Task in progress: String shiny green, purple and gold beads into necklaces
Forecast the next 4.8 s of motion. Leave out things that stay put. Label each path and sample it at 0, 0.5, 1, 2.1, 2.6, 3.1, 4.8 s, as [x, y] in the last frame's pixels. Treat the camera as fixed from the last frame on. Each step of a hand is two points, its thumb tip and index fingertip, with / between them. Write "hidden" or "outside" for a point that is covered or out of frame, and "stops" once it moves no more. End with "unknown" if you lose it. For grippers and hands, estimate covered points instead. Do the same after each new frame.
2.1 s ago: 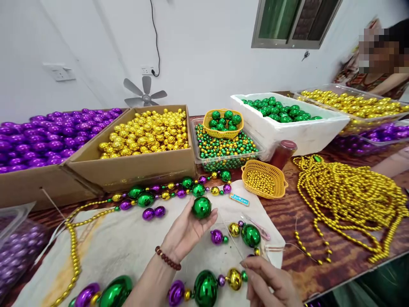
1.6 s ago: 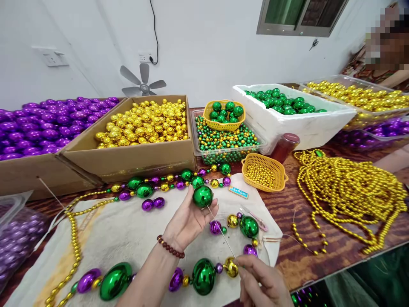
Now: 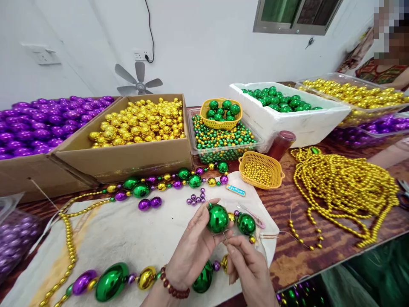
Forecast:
large green bead: [217, 218] [236, 231] [247, 227] [204, 55] [65, 123] [138, 204] hidden
long threaded beading needle: [224, 235] [226, 207] [241, 208] outside hidden [99, 160] hidden
small purple bead: [189, 201] [189, 201] [190, 200] [176, 207] [172, 215] hidden [167, 213]
left hand: [208, 210]/[217, 199] [231, 225]/[234, 209] [188, 203]/[193, 198] [178, 207]/[181, 205] [173, 211]/[175, 207] [164, 218]/[168, 214] [169, 212]/[169, 207]
right hand: [231, 247]/[224, 249] [240, 243]/[238, 252] [252, 242]/[249, 249] [215, 104]/[215, 107] [111, 165]/[120, 172] [153, 227]/[154, 227] unknown

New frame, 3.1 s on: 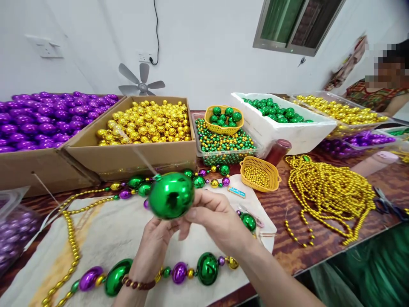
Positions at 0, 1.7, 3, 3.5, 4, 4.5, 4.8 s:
large green bead: [171, 195] hidden hidden [193, 249] [204, 238] stops
long threaded beading needle: [142, 156] hidden hidden [178, 228] [192, 219] stops
small purple bead: hidden [177, 211] [189, 201] [188, 201] [185, 194] [176, 197] [175, 198]
left hand: [176, 215]/[178, 211] [177, 211]/[176, 206] [190, 204]/[193, 201] [189, 204]/[193, 201] [185, 194]/[187, 190] [175, 196]/[178, 196] [175, 198]/[179, 194]

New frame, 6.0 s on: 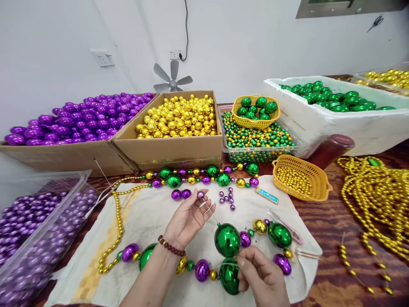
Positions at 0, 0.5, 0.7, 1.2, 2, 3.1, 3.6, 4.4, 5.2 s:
large green bead: [228, 240] [221, 227] [219, 220] [223, 223] [227, 228] [232, 230] stops
long threaded beading needle: [214, 217] [214, 213] [213, 204] [251, 192] [258, 172] hidden hidden hidden hidden
small purple bead: [201, 195] [211, 203] [212, 201] hidden hidden [221, 222] [221, 221] [220, 227] [219, 227]
left hand: [200, 193]/[205, 189] [208, 196]/[213, 196] [213, 193]/[217, 196] [239, 208]/[244, 217] [243, 212]/[246, 214] [223, 213]/[224, 216] [221, 216]/[222, 217] [216, 221]/[221, 225] [216, 221]/[218, 227]
right hand: [238, 254]/[239, 268] [230, 242]/[227, 252] [225, 232]/[224, 243] [263, 177]/[258, 182] [259, 174]/[254, 180] unknown

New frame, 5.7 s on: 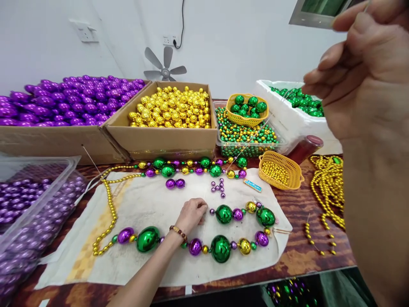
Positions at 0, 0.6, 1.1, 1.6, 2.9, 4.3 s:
long threaded beading needle: [367, 7] [303, 21] [249, 141] [238, 157] [192, 212] [203, 182]
medium gold bead: hidden hidden hidden [175, 104] [175, 181] [206, 196]
left hand: [207, 207]/[209, 211] [176, 158]/[178, 159] [175, 117]/[174, 113] [182, 110]/[180, 104] [169, 179]/[175, 176] [194, 198]/[199, 187]
right hand: [350, 28]/[348, 20] [276, 102]/[272, 93] [246, 168]/[241, 165] [235, 180]/[230, 179] [205, 232]/[198, 235] [211, 207]/[204, 211]

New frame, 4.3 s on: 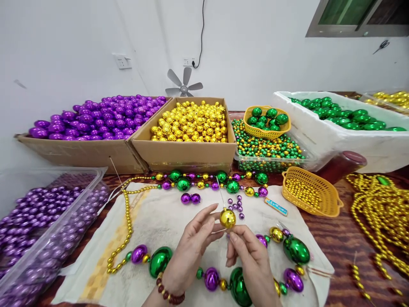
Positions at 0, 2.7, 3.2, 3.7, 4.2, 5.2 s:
long threaded beading needle: [223, 201] hidden [221, 201] [227, 202] [223, 205] [211, 214]
medium gold bead: [228, 218] hidden [225, 227] [234, 227] [232, 231] [224, 239]
small green bead: hidden [205, 195] [224, 210] [230, 212] [227, 217] [216, 223]
medium purple bead: [186, 199] [186, 199] [186, 199] [187, 197] [191, 195] [200, 190]
left hand: [214, 221]/[219, 207] [203, 192]/[209, 191] [223, 204]/[228, 205] [190, 196]/[191, 194] [203, 200]/[200, 199] [198, 188]/[199, 188]

